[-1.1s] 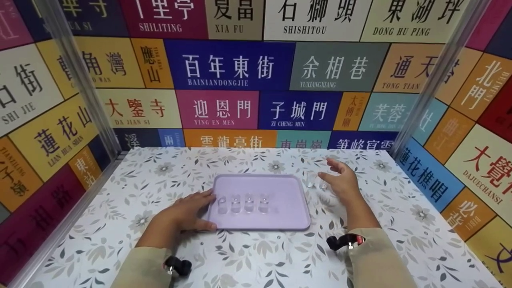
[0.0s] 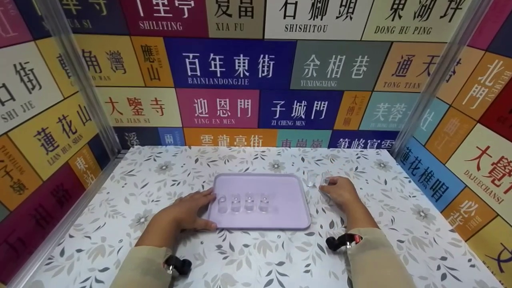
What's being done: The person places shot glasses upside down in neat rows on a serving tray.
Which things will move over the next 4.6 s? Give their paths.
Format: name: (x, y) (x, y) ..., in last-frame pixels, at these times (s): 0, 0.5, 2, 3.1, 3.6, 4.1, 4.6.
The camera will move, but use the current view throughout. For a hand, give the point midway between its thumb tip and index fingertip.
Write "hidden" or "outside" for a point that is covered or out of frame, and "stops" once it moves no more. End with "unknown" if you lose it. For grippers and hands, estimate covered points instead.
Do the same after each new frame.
clear shot glass: (325, 181) (326, 179) (295, 174) (280, 183) (283, 192) (279, 201) (279, 202)
right hand: (328, 180) (329, 179) (298, 172) (289, 178) (285, 185) (281, 193) (289, 180)

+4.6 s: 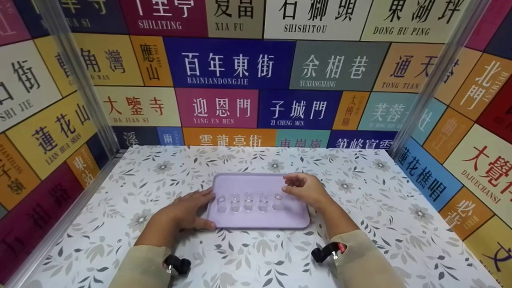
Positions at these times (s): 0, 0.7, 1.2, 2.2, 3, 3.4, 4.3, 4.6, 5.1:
clear shot glass: (310, 177) (310, 177) (310, 177) (310, 178) (312, 177) (307, 175) (304, 178) (299, 180) (294, 185)
right hand: (288, 180) (315, 165) (317, 167) (313, 178) (314, 175) (311, 174) (308, 177) (307, 176) (300, 181)

